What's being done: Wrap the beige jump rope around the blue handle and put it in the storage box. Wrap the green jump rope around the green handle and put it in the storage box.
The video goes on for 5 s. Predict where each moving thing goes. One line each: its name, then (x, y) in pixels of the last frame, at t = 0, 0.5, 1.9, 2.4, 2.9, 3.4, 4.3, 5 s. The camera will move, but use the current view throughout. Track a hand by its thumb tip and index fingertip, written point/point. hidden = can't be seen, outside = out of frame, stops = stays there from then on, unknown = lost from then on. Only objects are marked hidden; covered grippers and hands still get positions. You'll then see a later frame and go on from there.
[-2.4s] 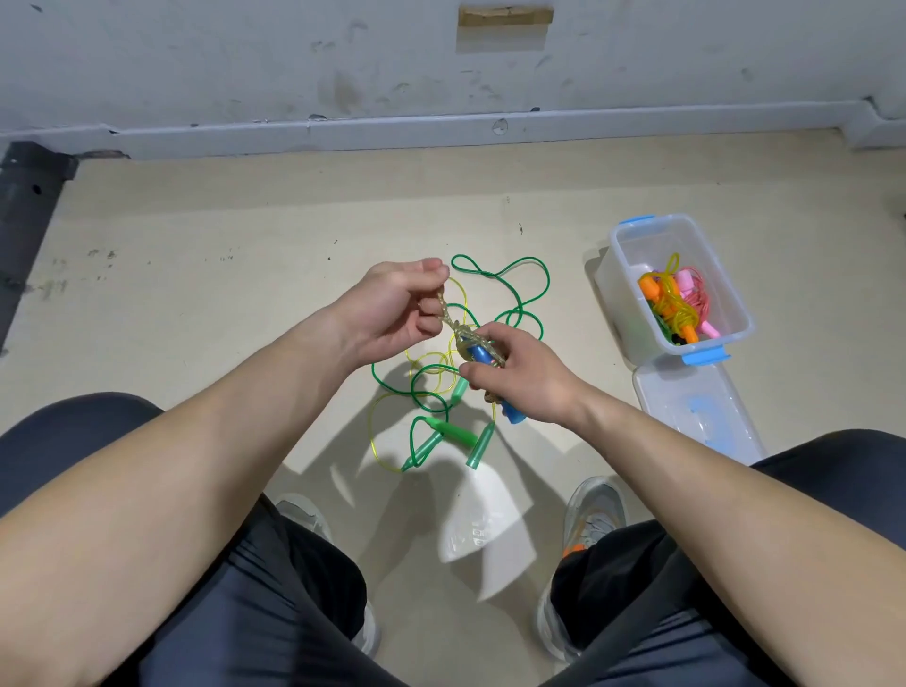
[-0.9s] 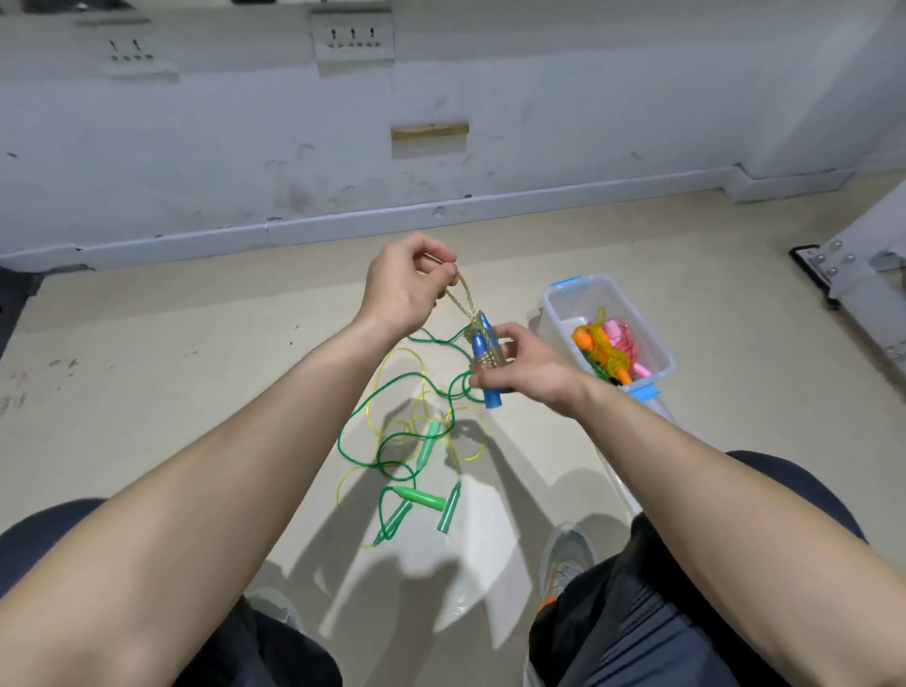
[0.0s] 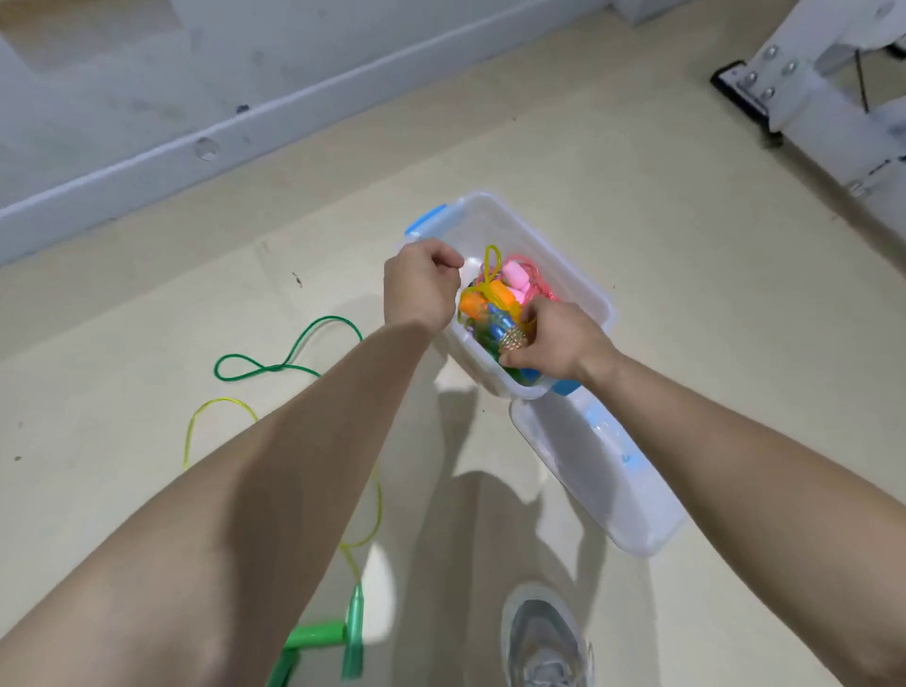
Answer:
green jump rope with green handles: (290, 361) (290, 361) (313, 485) (265, 508) (181, 554) (75, 651) outside (122, 602)
left hand: (440, 276)/(464, 268) (419, 310)/(441, 305) (284, 643)/(299, 612) (206, 608)/(209, 611) outside outside outside outside
right hand: (502, 359)/(525, 333) (523, 343)/(517, 347) (344, 630)/(334, 619) (256, 661)/(240, 604) outside outside outside (195, 528)/(125, 560)

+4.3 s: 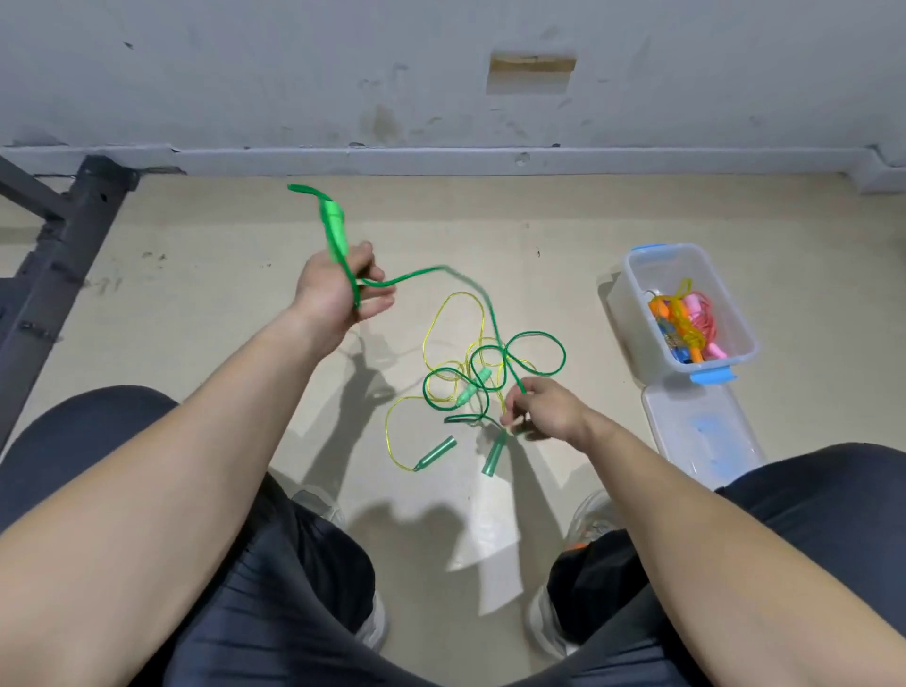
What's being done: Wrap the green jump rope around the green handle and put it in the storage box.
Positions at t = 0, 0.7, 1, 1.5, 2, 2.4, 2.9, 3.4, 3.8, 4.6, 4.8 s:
green jump rope with green handles: (425, 283) (464, 327) (439, 303) (401, 266) (460, 328) (445, 293) (406, 283) (473, 366) (474, 357) (439, 309) (425, 334)
left hand: (370, 250)/(374, 263) (456, 350)/(452, 356) (455, 273)/(457, 278) (390, 233)/(392, 235) (474, 337)/(477, 337) (459, 259)/(468, 267) (403, 263)/(404, 249) (505, 385)/(490, 382) (504, 367)/(499, 371) (446, 281)/(443, 280) (428, 319)/(416, 324)
right hand: (521, 404)/(510, 410) (609, 267)/(591, 262) (520, 371)/(500, 356) (518, 425)/(520, 441) (535, 268)/(523, 268) (555, 336)/(541, 326) (481, 389)/(475, 399) (537, 287)/(528, 289) (559, 265)/(540, 271) (487, 380)/(481, 391) (532, 375)/(528, 376)

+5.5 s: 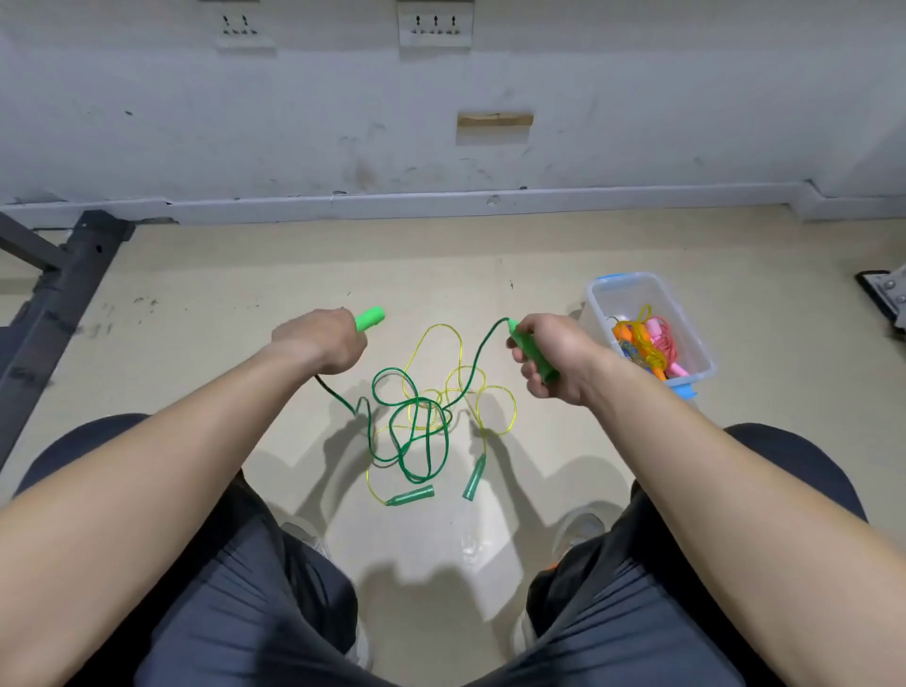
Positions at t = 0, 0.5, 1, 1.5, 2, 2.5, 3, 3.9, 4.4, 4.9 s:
green jump rope with green handles: (419, 408) (443, 371) (456, 370) (431, 389) (410, 408) (410, 408) (422, 390) (429, 394) (423, 364) (424, 356)
left hand: (357, 331)/(346, 336) (448, 349)/(455, 333) (447, 351)/(444, 333) (420, 313)/(452, 336) (451, 365)/(457, 390) (439, 388)/(450, 404) (411, 316)/(427, 317) (421, 344)/(424, 314) (420, 324)/(430, 315) (418, 319)/(407, 298)
right hand: (523, 340)/(514, 344) (465, 352)/(437, 367) (461, 344)/(441, 346) (429, 378)/(414, 370) (466, 331)/(454, 326) (467, 358)/(460, 359) (445, 357)/(440, 362) (435, 364)/(430, 370) (415, 374)/(409, 384) (401, 401)/(400, 374)

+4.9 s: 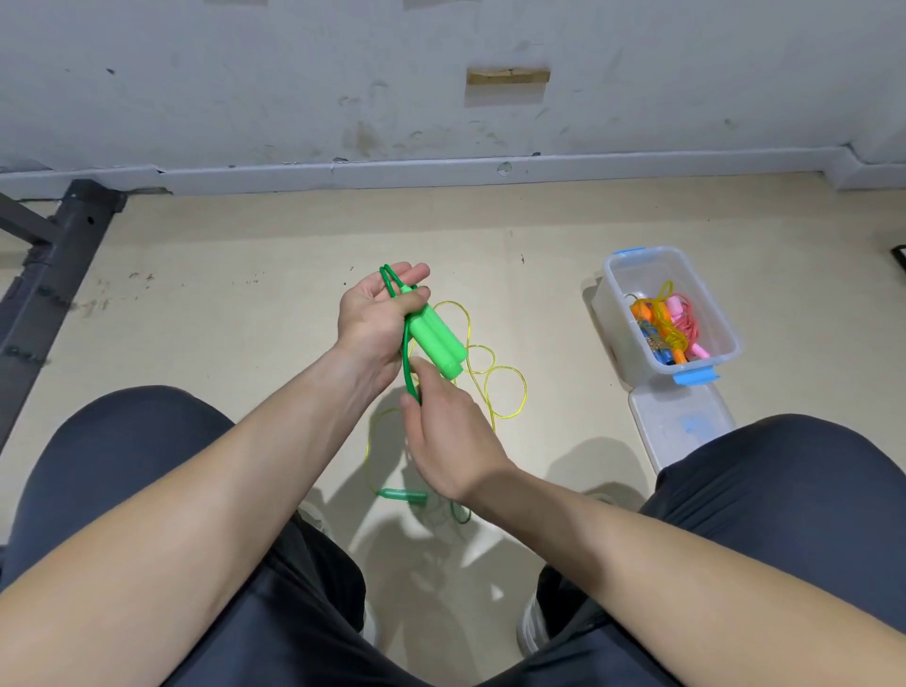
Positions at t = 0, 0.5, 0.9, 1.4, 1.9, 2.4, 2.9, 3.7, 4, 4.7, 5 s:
green jump rope with green handles: (432, 340) (448, 381) (449, 381) (446, 375) (444, 394) (451, 389) (451, 389) (455, 387) (463, 390) (464, 383) (461, 376)
left hand: (426, 299)/(413, 275) (449, 331)/(465, 304) (460, 348)/(466, 311) (451, 330)/(461, 301) (461, 376)/(487, 352) (467, 358)/(481, 335) (466, 357)/(476, 347) (470, 347)/(486, 338) (481, 361)/(496, 355) (481, 352)/(488, 340) (478, 345)/(483, 342)
right hand: (407, 390)/(406, 359) (464, 350)/(469, 367) (471, 332)/(471, 353) (484, 339)/(469, 346) (494, 337)/(479, 331) (485, 322)/(488, 329) (488, 317)/(487, 328) (496, 324)/(492, 328) (499, 324)/(496, 325) (507, 319)/(503, 331) (505, 321)/(503, 329)

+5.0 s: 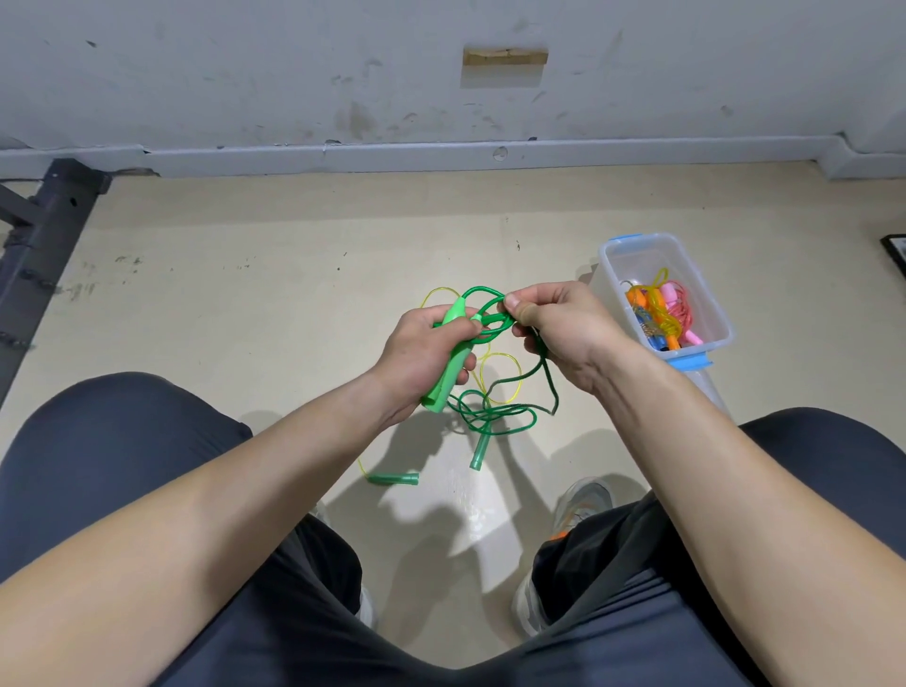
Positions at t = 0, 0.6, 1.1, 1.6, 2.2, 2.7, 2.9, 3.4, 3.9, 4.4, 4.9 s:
green jump rope with green handles: (460, 358) (453, 353) (439, 349) (441, 365) (470, 365) (467, 362) (461, 358) (462, 355) (449, 341) (432, 329) (430, 305)
left hand: (477, 327)/(482, 324) (464, 321)/(473, 304) (455, 312)/(463, 296) (460, 336)/(468, 325) (472, 354)/(491, 340) (474, 365)/(482, 335) (472, 360)/(476, 325) (450, 354)/(467, 320) (420, 332)/(435, 304) (399, 320)/(408, 296) (394, 294)/(407, 272)
right hand: (504, 304)/(502, 311) (493, 304)/(501, 286) (483, 306)/(470, 299) (471, 332)/(482, 331) (484, 350)/(505, 355) (474, 352)/(480, 361) (476, 335)/(480, 343) (476, 330)/(479, 313) (476, 334)/(483, 357) (492, 313)/(464, 334) (485, 337)/(454, 334)

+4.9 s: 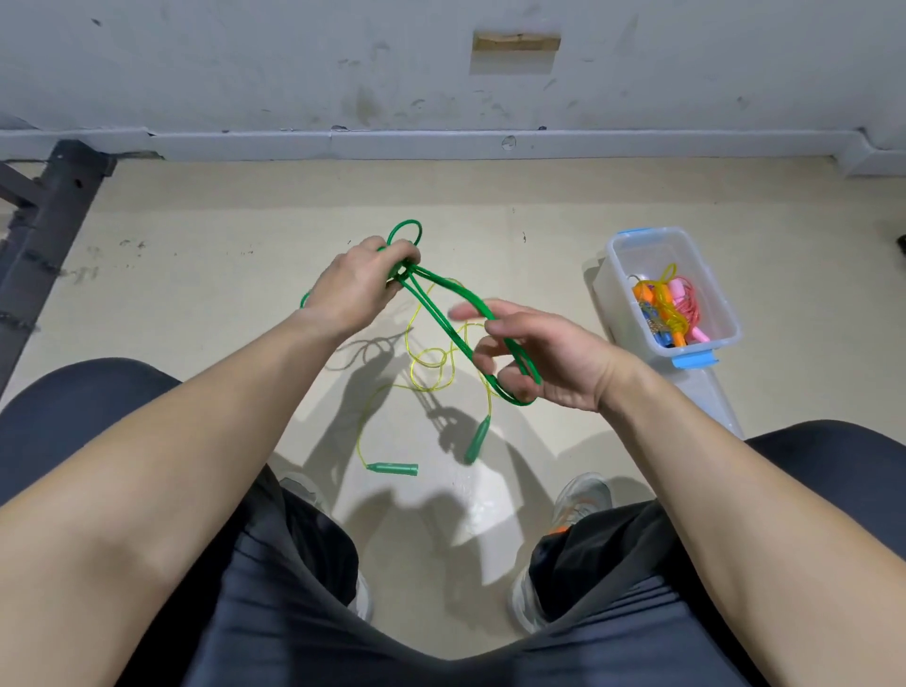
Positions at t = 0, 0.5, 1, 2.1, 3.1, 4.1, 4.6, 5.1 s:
green jump rope with green handles: (432, 295) (430, 295) (418, 287) (415, 307) (419, 320) (445, 324) (429, 318) (436, 315)
left hand: (396, 283)/(409, 260) (371, 282)/(394, 261) (360, 278)/(368, 259) (348, 290)/(358, 271) (327, 284)/(340, 265) (423, 306)/(429, 281) (451, 314)/(452, 288) (417, 315)/(421, 291)
right hand: (486, 328)/(455, 325) (507, 318)/(486, 342) (530, 329)/(521, 319) (566, 371)/(571, 383) (543, 412)/(590, 406) (567, 358)/(580, 340) (474, 342)/(470, 318) (529, 366)/(515, 370)

